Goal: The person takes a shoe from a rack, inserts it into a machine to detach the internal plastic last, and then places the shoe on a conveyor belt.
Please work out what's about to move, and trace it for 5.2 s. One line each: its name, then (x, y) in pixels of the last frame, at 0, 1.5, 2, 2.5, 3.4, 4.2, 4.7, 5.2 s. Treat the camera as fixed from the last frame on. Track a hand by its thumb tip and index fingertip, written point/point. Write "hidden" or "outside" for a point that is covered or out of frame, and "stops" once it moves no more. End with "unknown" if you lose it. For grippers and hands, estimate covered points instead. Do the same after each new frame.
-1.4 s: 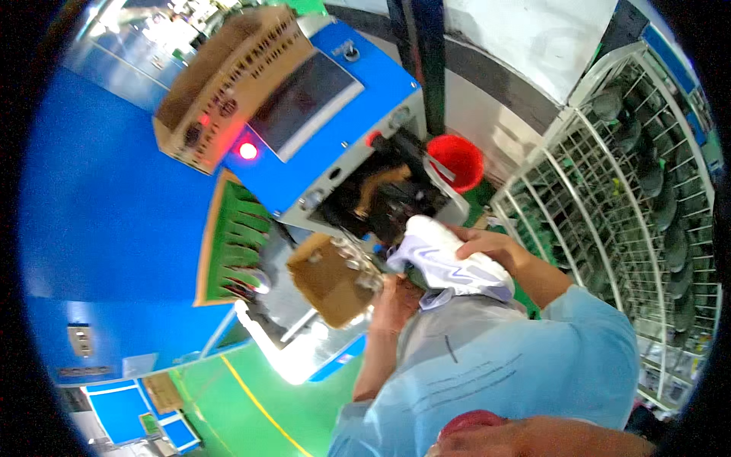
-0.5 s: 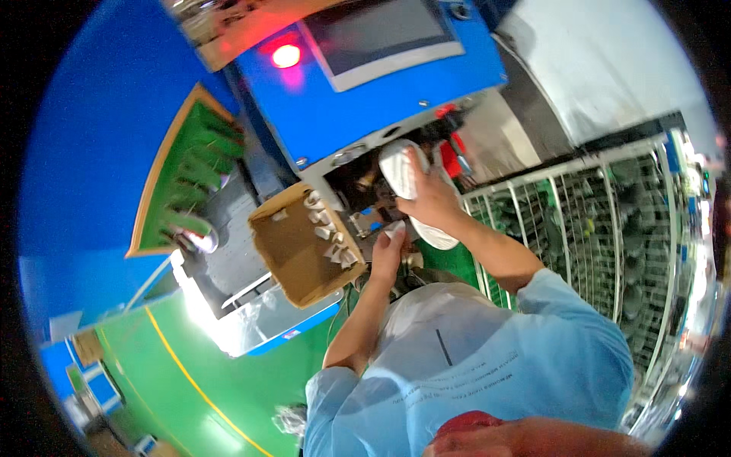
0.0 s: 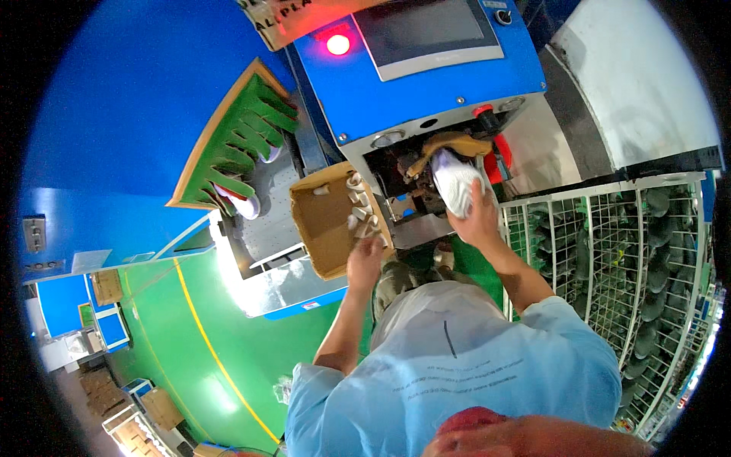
white and lavender sneaker: (459, 183) (423, 230) (492, 249) (478, 258) (266, 287) (260, 284) stops
white and lavender sneaker: (240, 201) (240, 201) (240, 201) (240, 201) (240, 201) (260, 204) (390, 230) (484, 266)
dark green shoe last: hidden (583, 269) (604, 421) hidden hidden hidden hidden hidden
dark green shoe last: hidden hidden hidden hidden hidden hidden (351, 228) (423, 247)
left hand: (380, 243)/(369, 240) (411, 221)/(419, 221) (516, 249)/(504, 245) (504, 260)/(480, 264) (282, 313)/(280, 312) (258, 208)/(262, 202) (383, 251)/(359, 215) (438, 271)/(436, 261)
right hand: (454, 211)/(475, 177) (558, 313)/(590, 286) (601, 422)/(603, 425) (625, 408)/(626, 412) (471, 153)/(466, 135) (452, 268)/(447, 247) (399, 219)/(386, 198) (469, 242)/(453, 247)

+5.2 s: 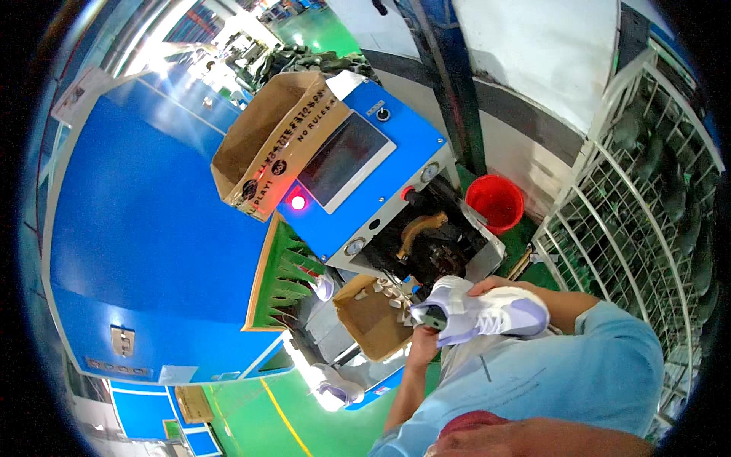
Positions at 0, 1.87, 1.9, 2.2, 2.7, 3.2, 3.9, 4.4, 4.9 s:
white and lavender sneaker: (480, 312) (453, 262) (455, 264) (470, 289) (467, 276) (449, 261) (440, 265) (469, 288) (450, 258)
dark green shoe last: (432, 316) hidden hidden (446, 289) (448, 267) hidden hidden (453, 278) hidden
white paper strip: hidden (442, 294) (440, 297) (384, 321) hidden hidden hidden hidden hidden
left hand: (451, 331)/(449, 324) (442, 294)/(450, 295) (442, 298)/(450, 299) (404, 321)/(410, 332) (465, 314)/(467, 316) (472, 287)/(476, 290) (444, 306)/(448, 310) (459, 317)/(456, 305) (458, 276)/(460, 275)
right hand: (469, 297)/(459, 308) (456, 268)/(442, 225) (461, 270)/(446, 227) (471, 282)/(467, 254) (479, 268)/(478, 240) (444, 267)/(423, 230) (446, 265)/(430, 227) (479, 271)/(475, 252) (445, 258)/(437, 217)

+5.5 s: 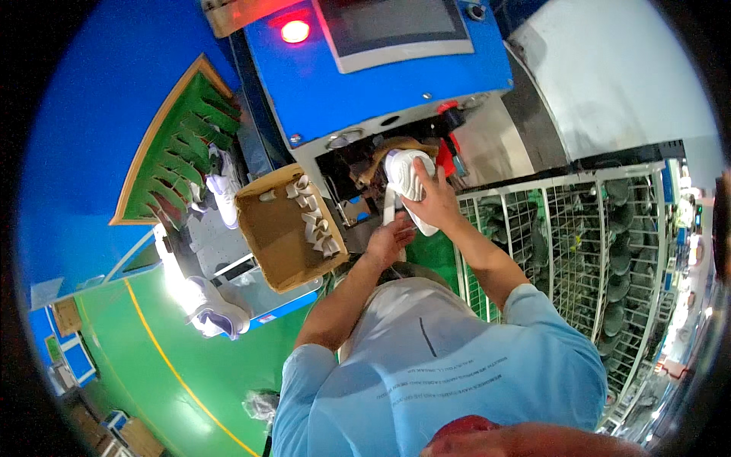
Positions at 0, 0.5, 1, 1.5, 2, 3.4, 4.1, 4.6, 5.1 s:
white and lavender sneaker: (214, 308) (214, 308) (214, 308) (214, 308) hidden hidden hidden (231, 359) outside
white and lavender sneaker: (411, 186) (419, 207) (415, 203) (417, 232) (419, 288) (475, 271) (230, 285) (252, 338) outside
dark green shoe last: hidden hidden hidden hidden (411, 208) (585, 397) hidden hidden hidden
left hand: (401, 221)/(405, 215) (376, 249)/(381, 252) (411, 180)/(394, 161) (441, 181)/(418, 170) (403, 259)/(411, 265) (481, 258)/(469, 258) (256, 330)/(251, 325) (269, 359)/(263, 361) outside
right hand: (405, 199)/(416, 159) (409, 217)/(422, 179) (404, 199)/(432, 157) (406, 221)/(435, 194) (433, 274)/(442, 239) (569, 420)/(569, 416) (514, 246)/(520, 222) (434, 221)/(423, 194) (384, 235)/(367, 217)

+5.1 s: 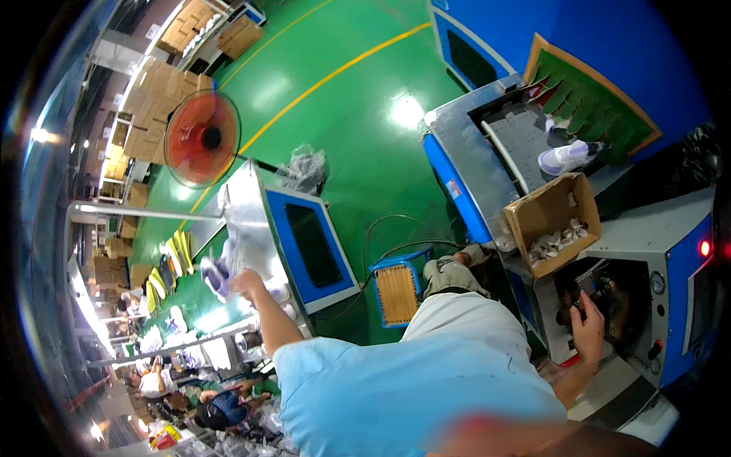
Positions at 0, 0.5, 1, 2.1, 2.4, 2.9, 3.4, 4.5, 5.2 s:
white and lavender sneaker: (568, 157) (568, 157) (563, 145) (572, 348) (551, 377) (542, 372) (592, 345) (553, 348) (523, 334)
dark green shoe last: hidden hidden hidden hidden hidden hidden hidden (593, 321) (578, 414)
left hand: (247, 272)/(237, 279) (535, 168)/(525, 145) (555, 154)/(552, 140) (549, 322)/(542, 319) (563, 318)/(548, 330) (556, 332)/(554, 320) (568, 323)/(565, 324) (572, 315)/(553, 341) (559, 322)/(541, 324)
right hand: (577, 308)/(584, 291) (666, 255)/(677, 246) (653, 259)/(668, 252) (558, 352)/(604, 348) (560, 378)/(566, 352) (550, 374)/(561, 348) (596, 330)/(619, 342) (530, 354)/(568, 357) (557, 428)/(571, 412)

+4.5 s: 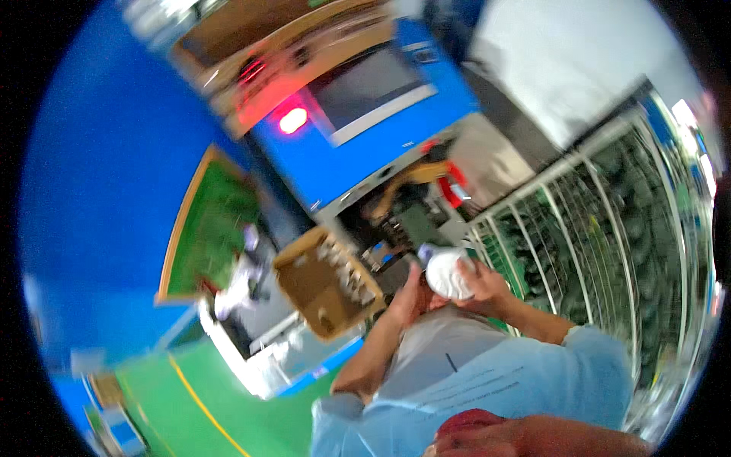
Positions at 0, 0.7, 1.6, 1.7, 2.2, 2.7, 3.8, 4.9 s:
white and lavender sneaker: (450, 273) (440, 287) (276, 354) (274, 372) (268, 374) stops
white and lavender sneaker: (240, 286) (240, 286) (240, 286) (240, 286) (245, 296) (259, 294) (475, 282) (430, 233)
dark green shoe last: (416, 225) (518, 219) hidden hidden hidden hidden hidden hidden
left hand: (414, 262)/(443, 268) (423, 272)/(428, 279) (292, 377)/(288, 376) (299, 387)/(291, 388) (233, 312)/(214, 311) (270, 311)/(272, 319) (443, 307)/(443, 314) (408, 258)/(410, 257)
right hand: (459, 301)/(458, 261) (536, 252)/(516, 224) (527, 168)/(515, 163) (462, 163)/(450, 143) (351, 202)/(341, 165) (336, 200)/(330, 170) (464, 270)/(438, 275) (416, 237)/(412, 189)

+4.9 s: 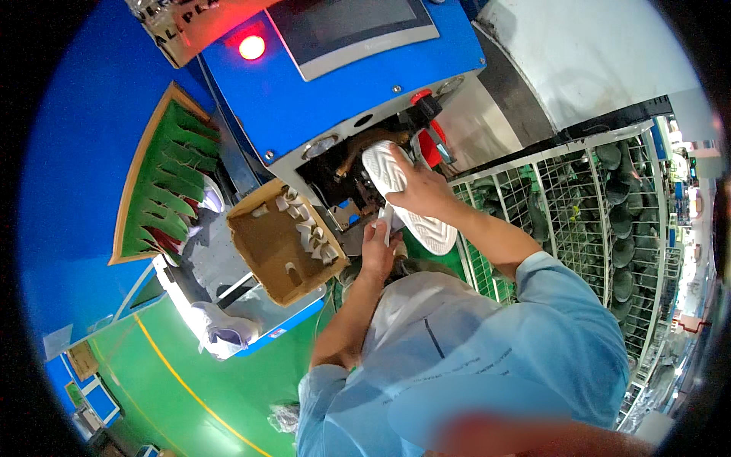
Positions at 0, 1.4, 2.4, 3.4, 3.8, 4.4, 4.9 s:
white and lavender sneaker: (222, 329) hidden hidden (303, 438) outside hidden hidden
white and lavender sneaker: (409, 197) (431, 294) (349, 294) (310, 424) outside hidden hidden
white and lavender sneaker: (211, 195) (211, 195) (211, 195) (211, 195) (211, 195) (226, 191) (218, 245)
dark green shoe last: hidden (402, 205) (613, 176) hidden hidden hidden hidden
left hand: (379, 220)/(382, 219) (410, 268)/(417, 268) (282, 306)/(275, 294) (343, 431)/(334, 434) (343, 433)/(345, 433) (239, 192)/(211, 212) (243, 287)/(225, 272)
right hand: (393, 199)/(396, 145) (409, 226)/(405, 203) (611, 201)/(612, 203) (421, 111)/(407, 108) (339, 160)/(326, 144) (324, 171)/(323, 129) (301, 232)/(295, 186)

